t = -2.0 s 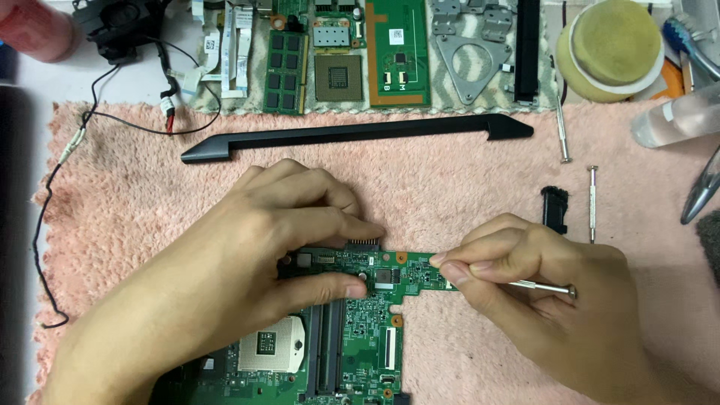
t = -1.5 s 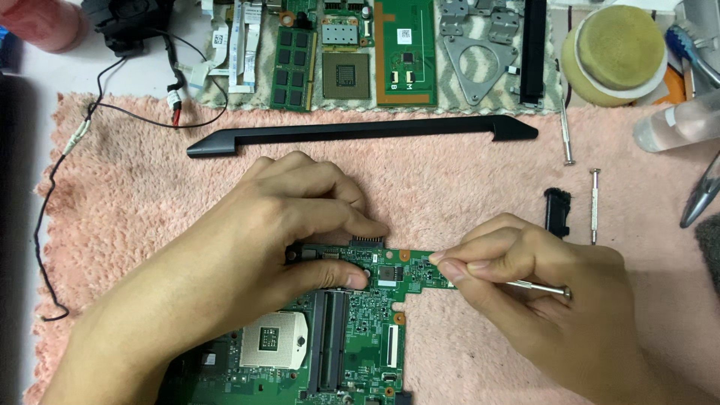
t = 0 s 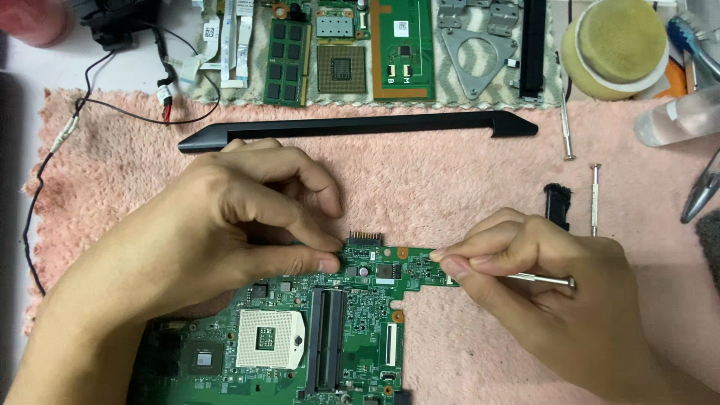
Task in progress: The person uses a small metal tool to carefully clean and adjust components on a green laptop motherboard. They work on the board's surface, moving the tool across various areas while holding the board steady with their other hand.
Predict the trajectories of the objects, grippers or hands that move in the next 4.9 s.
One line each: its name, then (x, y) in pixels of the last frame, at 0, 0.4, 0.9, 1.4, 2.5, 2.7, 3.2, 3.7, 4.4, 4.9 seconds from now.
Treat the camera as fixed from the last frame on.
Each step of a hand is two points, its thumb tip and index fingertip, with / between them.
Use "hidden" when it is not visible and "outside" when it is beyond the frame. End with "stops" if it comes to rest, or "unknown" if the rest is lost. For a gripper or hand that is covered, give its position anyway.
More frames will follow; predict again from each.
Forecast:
small silver precision screwdriver: (518, 276) (521, 262) (507, 228) (505, 240) (514, 213) (498, 231) (517, 245) (545, 326) (598, 393) (558, 397)
left hand: (341, 277)/(337, 269) (336, 277)/(328, 273) (328, 284)/(323, 278) (325, 283)/(325, 281) (325, 291)/(315, 284) (327, 305)/(324, 293) (340, 308)/(350, 267) outside/(239, 346) outside outside
right hand: (450, 271)/(476, 276) (458, 262)/(486, 261) (445, 254)/(469, 245) (447, 259)/(474, 253) (472, 234)/(487, 216) (468, 248)/(468, 232) (496, 262)/(494, 281) (503, 340)/(487, 300) outside/(584, 347) (477, 382)/(493, 374)

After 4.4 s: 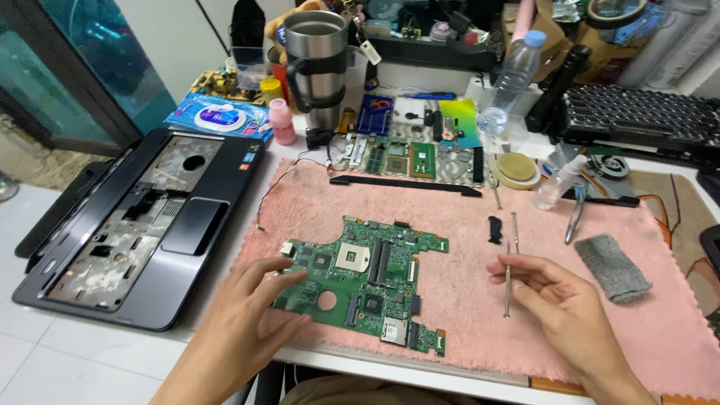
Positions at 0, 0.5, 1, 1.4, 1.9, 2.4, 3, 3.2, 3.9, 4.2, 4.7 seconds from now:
small silver precision screwdriver: (507, 281) (482, 263) (445, 241) (440, 219) (427, 231) (424, 222) (414, 223) (416, 223) (415, 220) stops
left hand: (308, 321)/(305, 276) (368, 327)/(367, 307) (406, 303)/(390, 268) (377, 264)/(394, 264) (388, 277)/(400, 275) (384, 274)/(400, 273) (384, 272)/(399, 270) (383, 271)/(400, 270) (382, 281)/(398, 280) stops
right hand: (511, 284)/(498, 260) (451, 265)/(457, 259) (425, 244)/(434, 243) (417, 235)/(427, 229) (419, 250)/(417, 225) (414, 243)/(405, 216) (414, 239)/(415, 202) (415, 238)/(415, 200) (413, 235)/(409, 201) stops

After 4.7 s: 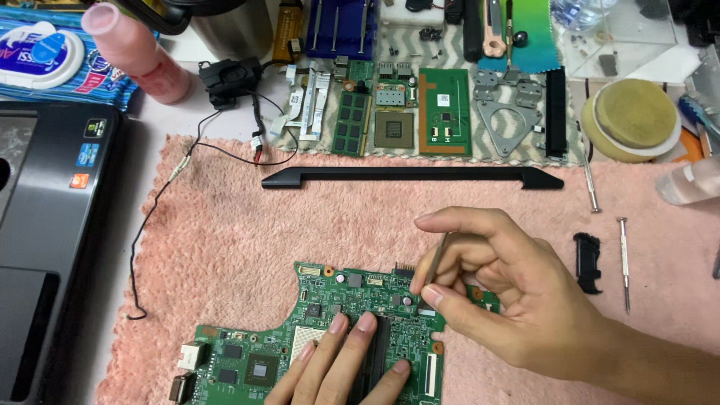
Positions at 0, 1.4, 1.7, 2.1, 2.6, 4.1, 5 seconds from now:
small silver precision screwdriver: (433, 267) (442, 270) (445, 266) (443, 275) (450, 265) (442, 273) (444, 279)
left hand: (378, 373)/(405, 356) (386, 369)/(408, 356) (395, 367)/(402, 352) (395, 365)/(399, 348) (375, 376)/(404, 356) outside/(403, 368) outside/(403, 362)
right hand: (429, 296)/(418, 224) (435, 300)/(426, 227) (440, 305)/(427, 230) (438, 305)/(426, 234) (442, 293)/(434, 222) (425, 314)/(427, 229) (430, 319)/(439, 228)

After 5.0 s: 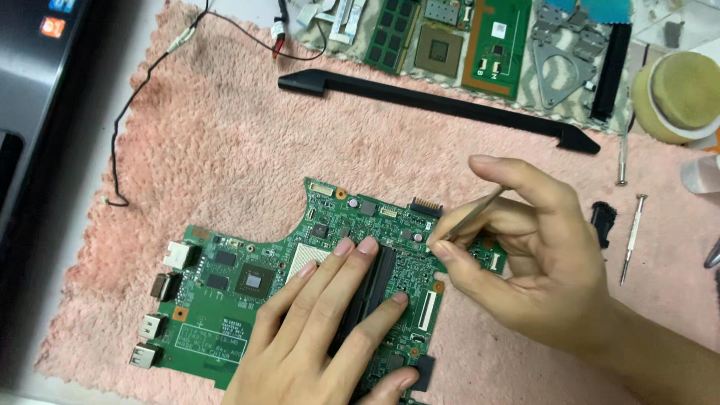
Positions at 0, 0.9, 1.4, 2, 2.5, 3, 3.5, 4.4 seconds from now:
right hand: (440, 257)/(477, 162) (436, 266)/(477, 186) (439, 258)/(480, 174) (437, 258)/(482, 173) (434, 262)/(480, 175) (434, 260)/(478, 180) (441, 257)/(476, 176) (442, 258)/(475, 173)

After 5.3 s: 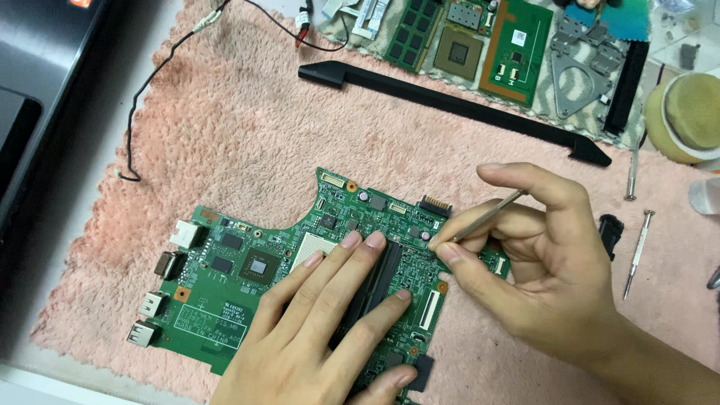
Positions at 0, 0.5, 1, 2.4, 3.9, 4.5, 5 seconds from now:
small silver precision screwdriver: (477, 222) (473, 224) (471, 214) (504, 283) (475, 277) stops
left hand: (418, 365)/(406, 293) (418, 366)/(406, 291) (419, 368)/(409, 292) (383, 287)/(414, 282) stops
right hand: (445, 256)/(484, 174) (443, 259)/(477, 177) (441, 255)/(465, 165) (469, 270)/(473, 283) (453, 276)/(489, 311) (445, 281)/(473, 311) (451, 285)/(479, 311)

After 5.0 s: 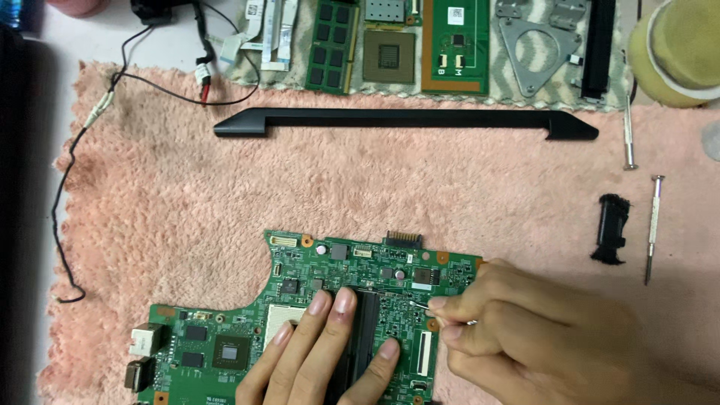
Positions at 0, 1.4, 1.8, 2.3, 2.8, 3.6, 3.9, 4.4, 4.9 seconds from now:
small silver precision screwdriver: (459, 318) (440, 313) (435, 312) (441, 314) (490, 287) (435, 285) (424, 301) (422, 270) (425, 245)
left hand: (374, 339)/(396, 333) (363, 345)/(390, 340) (361, 353)/(389, 342) (346, 370)/(388, 344) (359, 381)/(382, 352) outside/(384, 356) outside/(384, 355) outside/(381, 361) outside/(384, 356)
right hand: (439, 329)/(475, 358) (427, 320)/(431, 344) (428, 323)/(426, 340) (422, 320)/(439, 349) (447, 300)/(474, 305) (409, 297)/(437, 276) (395, 310)/(416, 291) (394, 283)/(404, 270) (396, 267)/(405, 257)

